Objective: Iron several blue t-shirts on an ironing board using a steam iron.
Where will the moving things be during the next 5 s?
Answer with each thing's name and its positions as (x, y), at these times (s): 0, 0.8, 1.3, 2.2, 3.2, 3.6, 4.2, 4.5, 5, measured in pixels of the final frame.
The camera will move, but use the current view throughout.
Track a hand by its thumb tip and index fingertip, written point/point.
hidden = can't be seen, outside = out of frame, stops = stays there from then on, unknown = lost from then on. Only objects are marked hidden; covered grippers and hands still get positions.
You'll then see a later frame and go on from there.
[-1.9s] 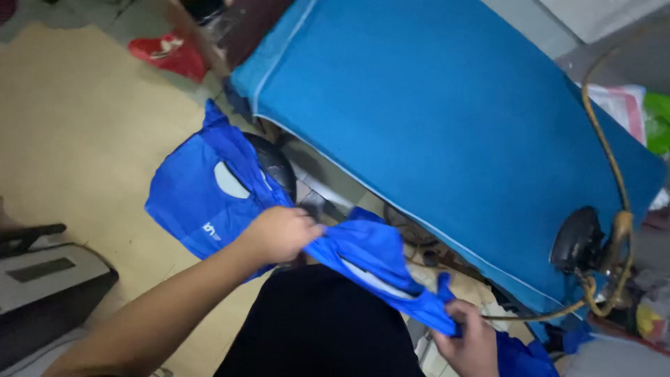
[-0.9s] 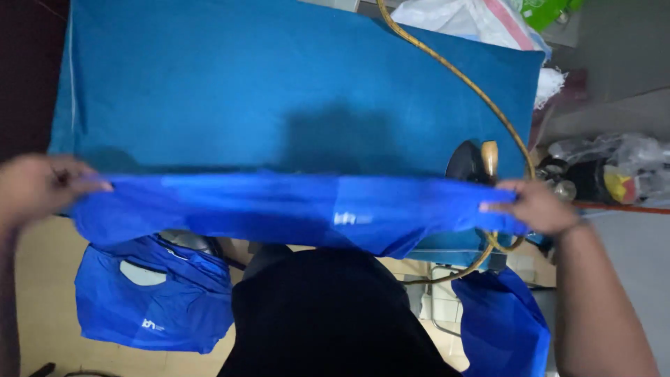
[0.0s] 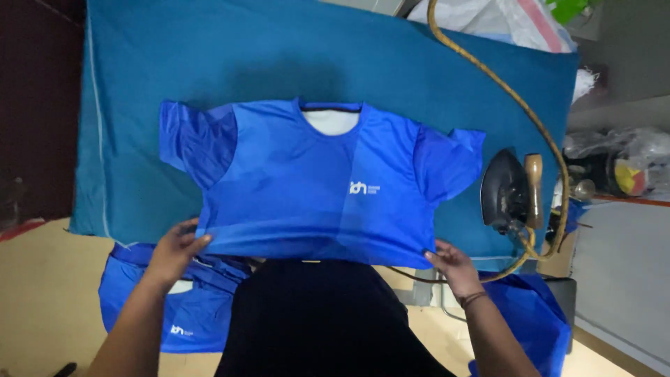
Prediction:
blue t-shirt: (319, 199) (318, 197) (325, 188) (325, 195) (316, 216) (337, 222) (343, 227) (334, 223) (349, 222)
left hand: (208, 236)/(202, 225) (181, 135)/(157, 133) (143, 136)/(133, 138) (127, 144)/(135, 146) (155, 175)/(135, 159) (361, 166)/(347, 177) (427, 184)/(432, 174) (431, 181)/(430, 177) (440, 186)/(435, 179)
right hand: (427, 254)/(427, 245) (543, 183)/(580, 188) (479, 189)/(490, 189) (495, 185)/(497, 176) (473, 219)/(485, 202) (484, 226)/(489, 225) (485, 239)/(507, 212) (483, 249)/(509, 216) (489, 247)/(518, 242)

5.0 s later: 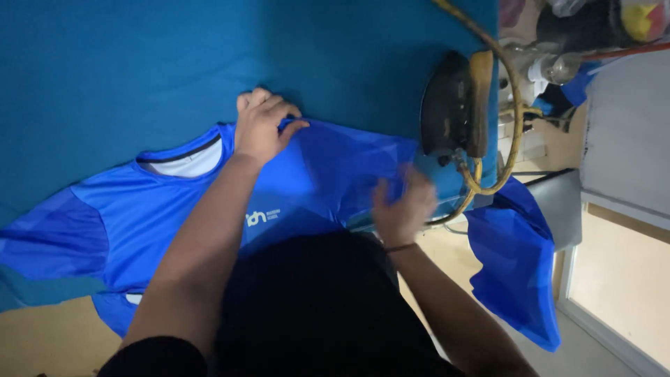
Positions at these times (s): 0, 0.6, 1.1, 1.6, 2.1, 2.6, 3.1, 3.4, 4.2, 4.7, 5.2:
blue t-shirt: (183, 215) (175, 219) (182, 216) (175, 220) (171, 219) (166, 220) (203, 214) (201, 219) (198, 232) (196, 239) (188, 221)
steam iron with wooden handle: (454, 107) (454, 107) (365, 169) (374, 144) (383, 175) (332, 176) (260, 128) (256, 167) (217, 162) (176, 191) (113, 178)
left hand: (304, 124)/(294, 119) (304, 122)/(291, 112) (306, 115)/(294, 107) (306, 114)/(295, 104) (304, 111)/(295, 104) (300, 113)/(290, 105) (211, 127)/(203, 117) (203, 115)/(200, 115) (131, 161)/(116, 163) (129, 169)/(112, 164) outside
right hand: (382, 180)/(406, 165) (400, 133)/(471, 108) (367, 186)/(375, 155) (389, 163)/(388, 154) (389, 193)/(404, 186) (352, 195)/(351, 187) (268, 141)/(279, 131) (274, 181)/(273, 176) (238, 178)/(239, 171) (197, 202)/(200, 199) (124, 186)/(130, 178)

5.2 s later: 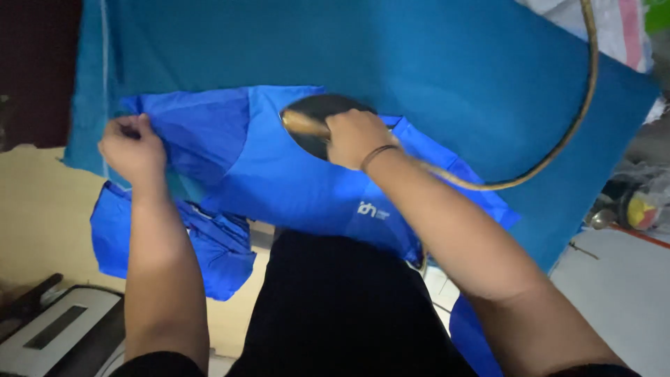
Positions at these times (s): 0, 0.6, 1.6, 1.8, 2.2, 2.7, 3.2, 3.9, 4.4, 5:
blue t-shirt: (309, 188) (300, 177) (294, 163) (318, 140) (286, 175) (274, 178) (304, 181) (321, 168) (323, 173) (346, 130)
steam iron with wooden handle: (325, 126) (327, 137) (275, 99) (254, 144) (233, 114) (200, 114) (284, 139) (379, 148) (529, 247) (532, 243)
left hand: (142, 118)/(132, 122) (112, 90)/(123, 97) (144, 105)/(147, 91) (161, 113)/(143, 95) (160, 170)/(111, 116) (150, 161)/(92, 135) (147, 160)/(139, 86) (149, 168)/(148, 83) (174, 117)/(151, 67) outside
right hand: (336, 139)/(337, 134) (325, 149)/(326, 144) (269, 105)/(271, 100) (250, 152)/(250, 148) (223, 121)/(221, 117) (184, 121)/(186, 118) (276, 147)/(275, 141) (381, 171)/(389, 162) (541, 264)/(566, 261) (566, 97)/(561, 91)

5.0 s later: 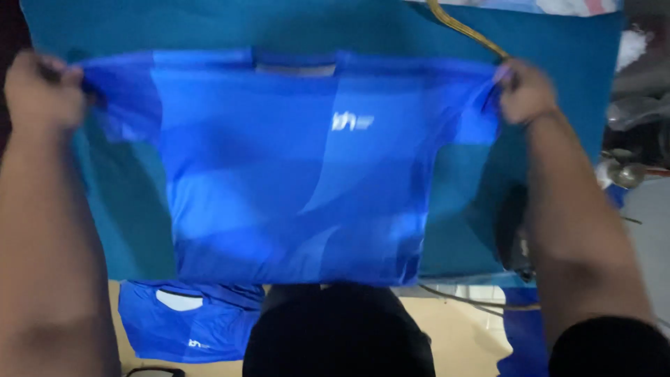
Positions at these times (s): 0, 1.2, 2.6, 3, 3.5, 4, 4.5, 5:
blue t-shirt: (298, 173) (330, 90) (334, 126) (326, 137) (336, 145) (336, 145) (407, 176) (410, 200)
steam iron with wooden handle: (515, 236) (515, 236) (515, 236) (515, 236) (515, 236) (512, 236) (466, 262) (485, 240)
left hand: (70, 75)/(57, 72) (213, 153)/(189, 121) (205, 233)/(220, 208) (227, 260)/(219, 220) (233, 243)/(196, 215) (275, 213)/(266, 190) (540, 159)/(550, 149) (519, 119)/(515, 104)
right hand: (504, 77)/(499, 73) (436, 167)/(455, 152) (447, 247)/(441, 218) (439, 264)/(444, 230) (439, 243)/(499, 222) (526, 260)/(539, 251) (479, 279)/(488, 276) (512, 251)/(513, 252)

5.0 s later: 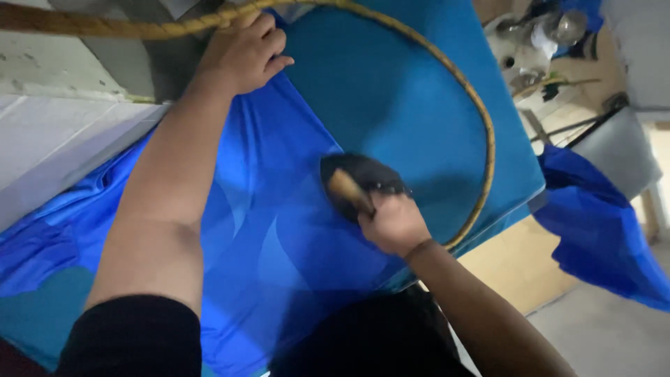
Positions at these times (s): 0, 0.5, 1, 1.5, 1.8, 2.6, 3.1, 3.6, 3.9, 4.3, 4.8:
blue t-shirt: (256, 215) (217, 224) (165, 230) (128, 250) (90, 252) (67, 295) (84, 254) (131, 188) (146, 180) (125, 204) (93, 225)
steam iron with wooden handle: (362, 191) (320, 157) (283, 151) (247, 256) (168, 276) (103, 201) (147, 258) (300, 184) (301, 165) (311, 166) (311, 166)
left hand: (286, 61)/(272, 48) (229, 109)/(223, 96) (365, 273)/(361, 234) (176, 325)/(141, 329) (178, 322)/(144, 326) (184, 329)/(156, 321) (176, 327)/(153, 319) (167, 321)/(137, 312) (146, 326)/(137, 316) (144, 329)/(138, 322) (86, 318)/(90, 309)
right hand: (364, 205)/(371, 202) (311, 174)/(327, 165) (273, 184)/(281, 171) (229, 293)/(239, 279) (148, 306)/(158, 292) (88, 220)/(91, 202) (143, 267)/(147, 253) (298, 198)/(309, 187) (301, 175)/(285, 145) (321, 209)/(312, 200) (295, 157)/(292, 164)

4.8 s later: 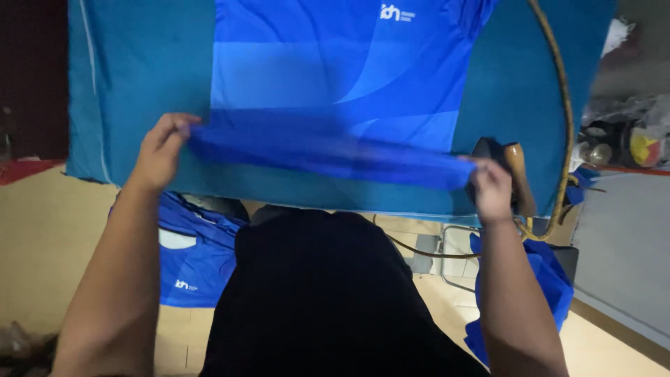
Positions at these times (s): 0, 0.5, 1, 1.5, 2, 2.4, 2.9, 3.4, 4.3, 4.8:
blue t-shirt: (340, 79) (334, 78) (332, 97) (338, 96) (337, 104) (341, 100) (330, 110) (329, 100) (341, 102) (350, 84)
steam iron with wooden handle: (505, 178) (505, 178) (505, 178) (505, 178) (494, 181) (438, 188) (407, 179) (300, 158) (403, 184) (531, 158)
left hand: (188, 132)/(193, 129) (207, 148)/(206, 133) (215, 163)/(204, 144) (261, 151)/(250, 125) (230, 145)/(210, 121) (218, 120)/(209, 119) (207, 143)/(201, 140) (237, 194)/(219, 139) (238, 202)/(212, 125) (426, 166)/(446, 153)
right hand: (478, 166)/(469, 168) (443, 175)/(441, 162) (433, 187)/(452, 162) (407, 175)/(422, 154) (506, 183)/(541, 182) (464, 202)/(469, 172) (424, 197)/(425, 189) (309, 172)/(307, 169) (408, 194)/(413, 186) (497, 187)/(514, 178)

